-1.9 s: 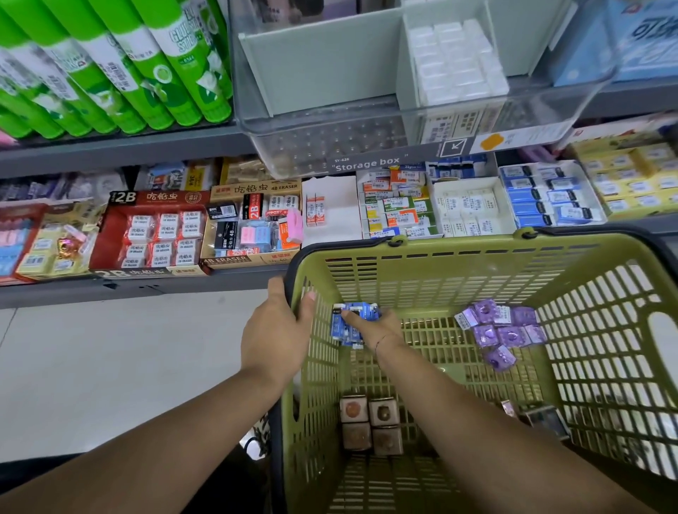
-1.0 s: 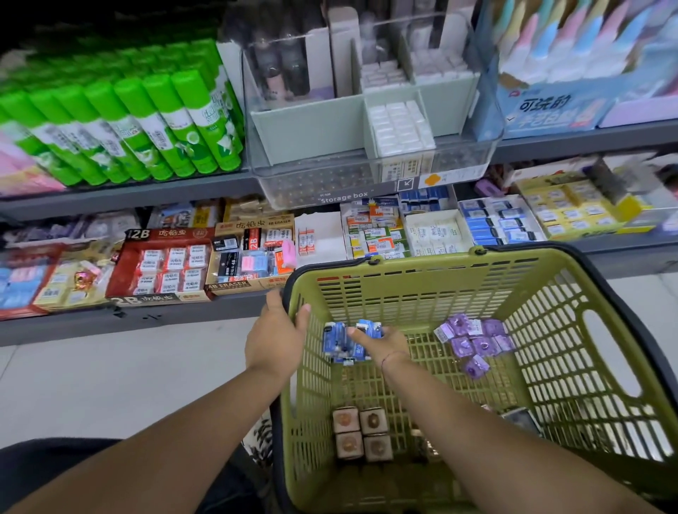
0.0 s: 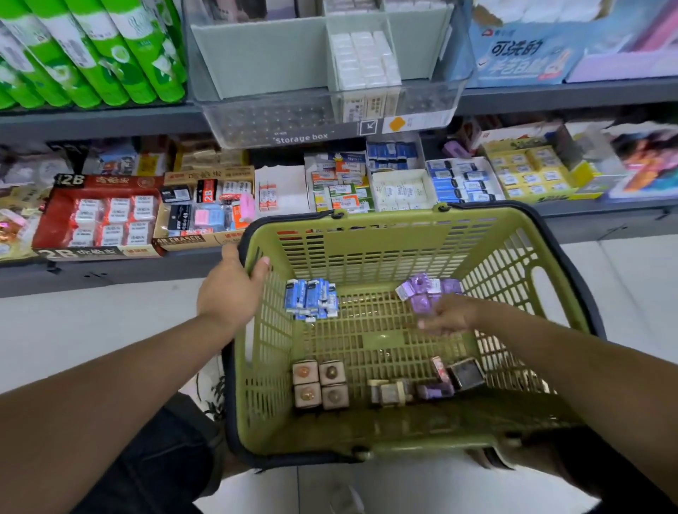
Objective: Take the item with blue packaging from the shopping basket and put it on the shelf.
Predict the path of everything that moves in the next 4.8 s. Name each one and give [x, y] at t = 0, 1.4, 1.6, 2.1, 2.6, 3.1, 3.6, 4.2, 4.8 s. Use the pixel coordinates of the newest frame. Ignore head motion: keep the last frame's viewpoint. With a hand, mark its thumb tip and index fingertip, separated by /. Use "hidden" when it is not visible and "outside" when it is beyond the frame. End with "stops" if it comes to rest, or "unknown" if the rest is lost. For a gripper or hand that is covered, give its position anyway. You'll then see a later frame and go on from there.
bunch of blue-sleeved erasers: [310, 297] [309, 295] [310, 296] [308, 295] [336, 261] [329, 178] [288, 59] [275, 32] [277, 34]
red and white eraser: [440, 369] [337, 307] [337, 301] [339, 286] [359, 249] [366, 175] outside outside outside
left hand: [262, 255]/[236, 249] [262, 254]/[244, 252] [262, 254]/[245, 257] [261, 254]/[243, 262] [317, 218]/[313, 237] [322, 101]/[394, 164] outside/[340, 41] outside/[326, 13] outside/[319, 11]
right hand: [416, 323]/[437, 333] [335, 282]/[332, 298] [319, 275]/[338, 297] [299, 287]/[329, 292] [311, 256]/[319, 263] [380, 207]/[354, 181] outside outside outside

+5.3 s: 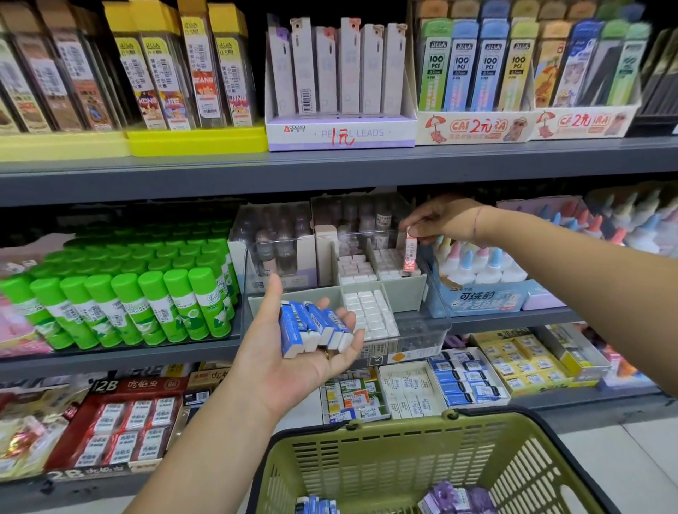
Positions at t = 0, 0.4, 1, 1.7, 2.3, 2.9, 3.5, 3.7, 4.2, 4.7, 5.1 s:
bunch of blue-sleeved erasers: [315, 327] [312, 327] [311, 329] [330, 336] [331, 337] [327, 338] [329, 341] [334, 340] [348, 346] [336, 341] [337, 343]
blue-sleeved eraser: hidden hidden hidden [359, 327] [421, 274] [396, 297] stops
blue-sleeved eraser: hidden hidden hidden hidden hidden hidden hidden hidden [379, 344] [423, 284] [401, 307]
left hand: [286, 271]/[338, 300] [283, 270]/[338, 302] [277, 271]/[336, 300] [310, 276]/[371, 313] [314, 278]/[359, 312] [316, 279]/[356, 314] [317, 282]/[356, 314] [318, 281]/[363, 317] [341, 289]/[396, 324] [327, 284]/[371, 317] [328, 286]/[367, 317]
right hand: [408, 230]/[398, 227] [405, 255]/[395, 245] [401, 266]/[401, 271] [350, 333]/[347, 315] [418, 270]/[411, 279] [397, 287]/[389, 284] [398, 292]/[390, 287] [403, 294]/[391, 285] [362, 325]/[366, 328] [422, 276]/[421, 269] [405, 293]/[407, 289]

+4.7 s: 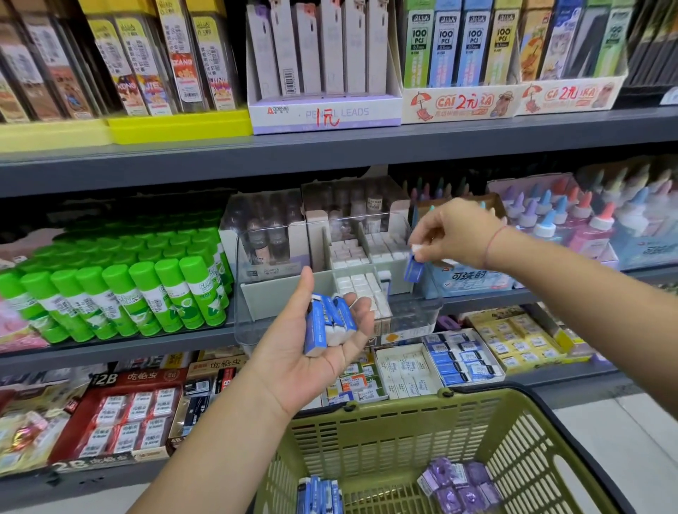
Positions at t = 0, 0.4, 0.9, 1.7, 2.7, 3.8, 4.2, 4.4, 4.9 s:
blue-sleeved eraser: [414, 265] [394, 290] stops
blue-sleeved eraser: hidden hidden hidden hidden [389, 262] [408, 291] stops
blue-sleeved eraser: hidden hidden hidden hidden hidden [351, 318] [359, 315] [376, 269] [403, 266]
left hand: [317, 266]/[362, 298] [318, 268]/[359, 298] [320, 269]/[361, 301] [322, 270]/[361, 301] [331, 271]/[380, 298] [330, 275]/[382, 302] [347, 288]/[379, 300] [347, 295]/[372, 307] [331, 292]/[351, 308]
right hand: [413, 257]/[412, 250] [397, 275]/[400, 271] [392, 288]/[395, 273] [392, 275]/[399, 268] [391, 254]/[386, 247] [357, 272]/[366, 283] [354, 321]/[358, 303] [372, 266]/[376, 265] [404, 274]/[417, 264]

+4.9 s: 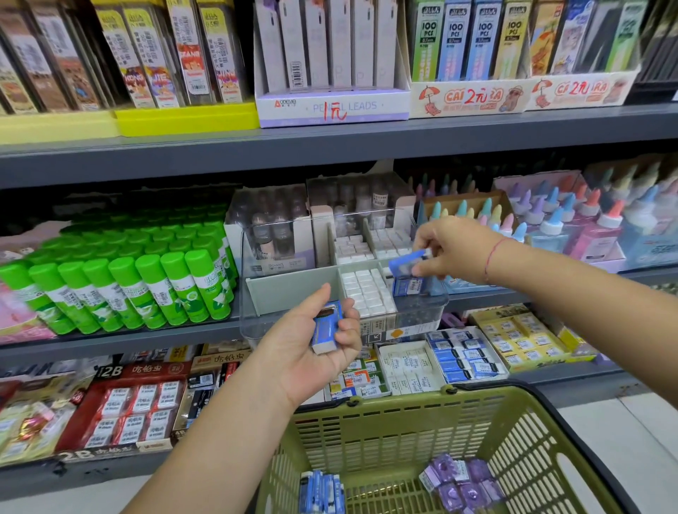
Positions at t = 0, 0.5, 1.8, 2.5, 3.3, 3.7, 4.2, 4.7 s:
bunch of blue-sleeved erasers: [326, 326] [341, 308] hidden hidden hidden hidden hidden hidden
blue-sleeved eraser: [409, 262] [396, 282] [403, 279] hidden hidden hidden hidden hidden
blue-sleeved eraser: hidden hidden [340, 308] [359, 291] [421, 275] [420, 281] stops
left hand: [336, 287]/[357, 303] [347, 286]/[363, 284] [350, 294]/[369, 300] [354, 289]/[361, 285] [349, 315]/[349, 321] [349, 316]/[351, 325] [334, 322]/[332, 323] [300, 461]/[268, 415]
right hand: [409, 270]/[423, 259] [393, 282]/[395, 274] [420, 274]/[421, 267] [381, 257]/[386, 276] [420, 269]/[425, 262] [415, 272]/[422, 265] [405, 275]/[418, 273] [331, 490]/[342, 497]

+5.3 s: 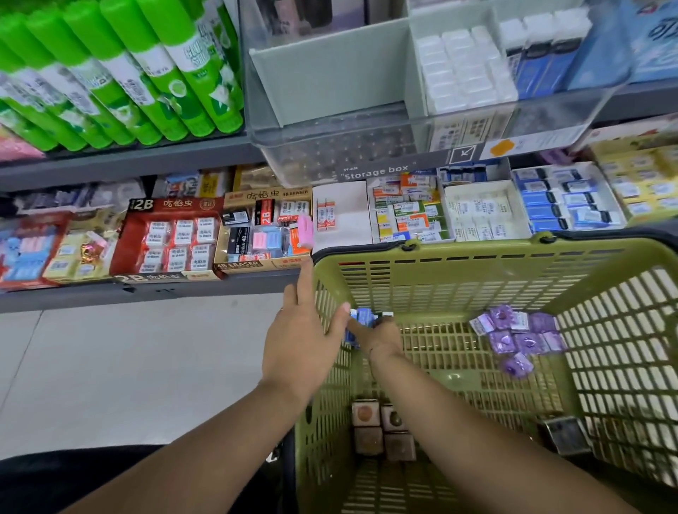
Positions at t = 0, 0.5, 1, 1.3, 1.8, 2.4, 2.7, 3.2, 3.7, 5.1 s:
second bunch of blue-sleeved erasers: [363, 322] [360, 330] [441, 404] hidden hidden hidden hidden hidden hidden hidden
blue-sleeved eraser: hidden hidden hidden hidden [624, 25] [517, 63] [517, 71] [541, 20] [541, 20] hidden
blue-sleeved eraser: hidden hidden hidden hidden hidden hidden [489, 100] [519, 56] [627, 5] outside
left hand: [345, 302]/[305, 253] [344, 300]/[303, 251] [408, 274]/[367, 251] [461, 211]/[504, 242] [492, 111]/[496, 127] [470, 129]/[469, 137] [499, 138]/[490, 143] [521, 111]/[526, 110] [482, 132]/[481, 137] [499, 75]/[523, 113]
right hand: [347, 317]/[365, 330] [345, 321]/[367, 322] [383, 305]/[379, 308] [460, 276]/[423, 260] outside [512, 65]/[512, 49] [507, 62]/[533, 36] [490, 118]/[488, 116] outside [459, 193]/[466, 86]

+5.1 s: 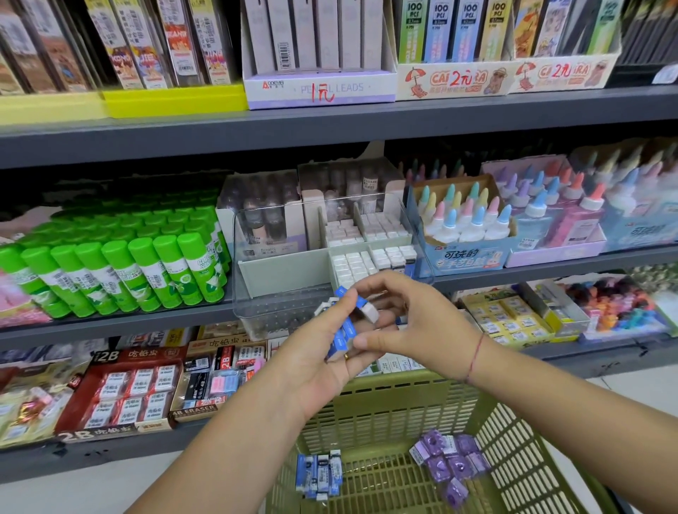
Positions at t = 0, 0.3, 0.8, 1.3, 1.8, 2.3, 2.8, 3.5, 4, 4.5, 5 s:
second bunch of blue-sleeved erasers: [339, 329] [342, 331] [325, 330] [324, 332] [337, 318] [337, 325] hidden hidden hidden hidden hidden
blue-sleeved eraser: [358, 304] [366, 295] [412, 263] [409, 269] [410, 260] [410, 260] [410, 260] [410, 260] [410, 260] hidden hidden
blue-sleeved eraser: hidden hidden hidden hidden [347, 308] [347, 304] [401, 254] [385, 269] hidden hidden hidden
blue-sleeved eraser: hidden hidden hidden hidden hidden hidden [310, 327] [316, 331] [354, 328] [415, 258] [400, 272]
left hand: [361, 293]/[381, 303] [368, 294]/[393, 314] [346, 300]/[359, 315] [345, 301]/[358, 316] [349, 281]/[372, 285] [376, 322]/[381, 287] [343, 305]/[347, 307] [346, 305]/[350, 320] [373, 341]/[383, 321] [331, 300]/[326, 334] [319, 297]/[318, 312]
right hand: [351, 345]/[348, 296] [376, 305]/[367, 294] [409, 251]/[412, 245] [409, 258]/[413, 248] [366, 308]/[372, 307] [353, 309]/[351, 321] [402, 251]/[406, 245] [383, 274]/[389, 266] [359, 311]/[351, 303] [419, 249]/[424, 244] [396, 271]/[399, 261]

